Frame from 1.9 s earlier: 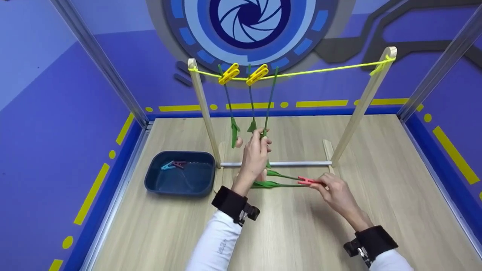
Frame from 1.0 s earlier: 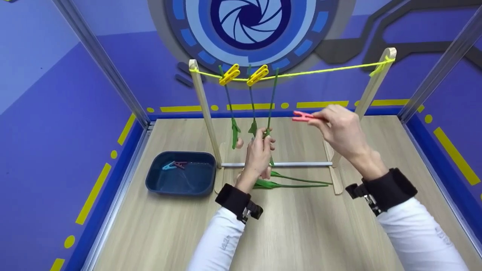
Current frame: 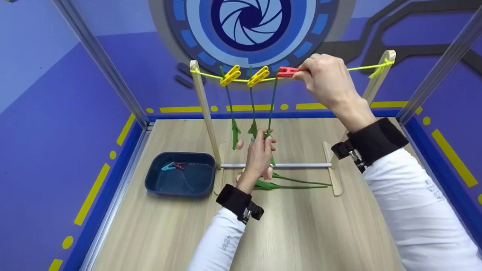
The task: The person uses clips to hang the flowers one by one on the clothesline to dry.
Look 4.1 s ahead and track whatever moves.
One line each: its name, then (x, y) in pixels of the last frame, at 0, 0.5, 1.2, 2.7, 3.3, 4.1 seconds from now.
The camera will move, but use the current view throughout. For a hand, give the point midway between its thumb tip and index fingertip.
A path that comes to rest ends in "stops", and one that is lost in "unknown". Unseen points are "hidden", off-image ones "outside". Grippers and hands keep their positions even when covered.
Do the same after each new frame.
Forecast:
red clothespin: (288, 72) (285, 76) (282, 84) (285, 80) stops
pink tulip: (270, 128) (270, 128) (270, 129) (277, 119) stops
left hand: (274, 136) (274, 136) (275, 137) (272, 147) (255, 163) (217, 175)
right hand: (298, 78) (294, 79) (292, 89) (300, 121) (301, 157) (301, 184)

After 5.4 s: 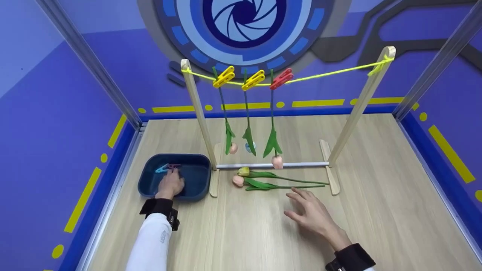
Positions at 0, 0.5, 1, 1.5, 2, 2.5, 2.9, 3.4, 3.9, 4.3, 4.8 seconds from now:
purple clothespin: (175, 166) (175, 166) (180, 171) (186, 177) (192, 182) (191, 170) (211, 167) (245, 183) (263, 196) (267, 202) (271, 203)
left hand: (184, 176) (186, 175) (194, 180) (191, 178) (192, 185) (196, 174) (217, 169) (250, 185) (263, 197) (268, 204) (272, 204)
right hand: (288, 205) (286, 207) (284, 204) (281, 204) (282, 204) (281, 196) (275, 185) (268, 186) (268, 197) (272, 205) (278, 206)

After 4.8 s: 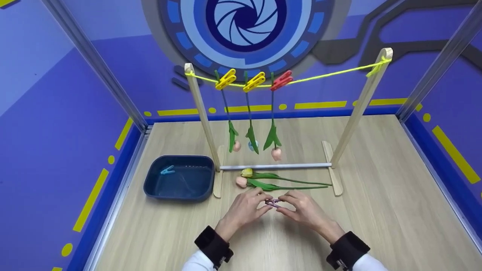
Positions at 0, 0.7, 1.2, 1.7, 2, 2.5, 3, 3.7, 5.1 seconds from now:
purple clothespin: (273, 202) (288, 197) (295, 195) (299, 199) (298, 201) (298, 203) (298, 205) (297, 205) (316, 160)
pink tulip: (278, 187) (278, 187) (278, 187) (280, 189) (278, 192) (277, 186) (280, 170) (284, 144) (285, 133)
left hand: (274, 204) (261, 198) (270, 190) (272, 189) (266, 193) (268, 190) (274, 176) (281, 151) (285, 145)
right hand: (280, 207) (295, 202) (302, 202) (306, 205) (304, 206) (306, 209) (306, 210) (305, 210) (326, 168)

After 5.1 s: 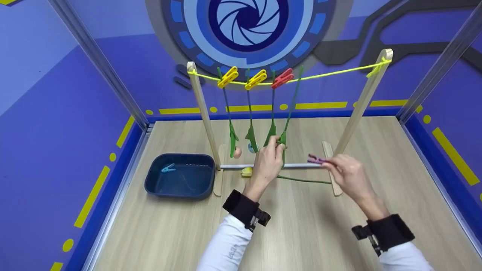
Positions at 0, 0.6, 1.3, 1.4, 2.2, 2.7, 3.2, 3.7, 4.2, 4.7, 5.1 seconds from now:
purple clothespin: (316, 160) (321, 117) (318, 78) (317, 76) (306, 80) (302, 86) (303, 82) stops
pink tulip: (285, 129) (285, 129) (285, 129) (285, 128) (285, 130) (284, 130) (286, 130) (286, 130) (286, 130) (297, 121) (297, 121)
left hand: (285, 144) (284, 144) (284, 144) (284, 143) (284, 144) (284, 145) (285, 144) (287, 144) (286, 145) (277, 151) (250, 162)
right hand: (326, 167) (331, 123) (330, 84) (328, 81) (317, 85) (314, 88) (309, 84) (319, 82) (314, 113) (312, 143) (310, 156)

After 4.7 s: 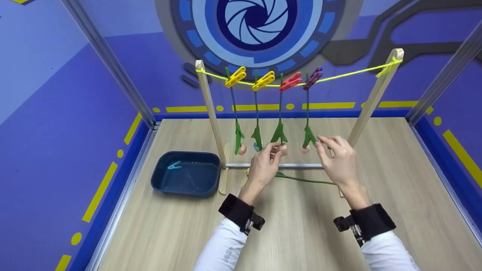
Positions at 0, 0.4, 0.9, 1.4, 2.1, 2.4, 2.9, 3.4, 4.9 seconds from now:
light blue clothespin: (174, 166) (174, 166) (174, 166) (177, 166) (181, 167) (198, 177) (202, 178) (204, 176) (269, 179)
left hand: (283, 150) (256, 161) (215, 169) (187, 170) (192, 174) (203, 178) (205, 179) (203, 183) (271, 183)
right hand: (319, 143) (317, 157) (313, 170) (314, 174) (314, 177) (312, 179) (313, 182) (310, 184) (280, 184)

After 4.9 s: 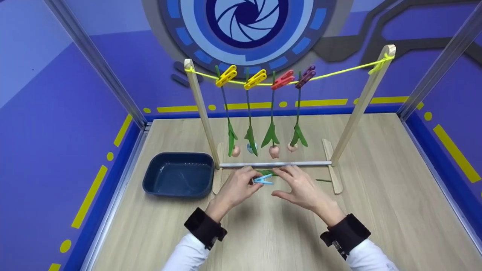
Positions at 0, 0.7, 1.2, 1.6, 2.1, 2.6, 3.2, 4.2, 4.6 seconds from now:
light blue clothespin: (263, 180) (270, 192) (270, 194) (280, 190) (289, 187) (294, 189) (297, 191) (303, 191) (308, 191)
yellow tulip: (270, 173) (270, 173) (270, 173) (270, 173) (270, 173) (283, 176) (278, 183) (268, 193) (266, 200)
left hand: (265, 183) (273, 194) (275, 196) (267, 190) (263, 180) (267, 182) (260, 187) (262, 190) (260, 197)
right hand: (275, 183) (278, 194) (280, 197) (288, 193) (295, 193) (302, 195) (305, 196) (311, 197) (315, 197)

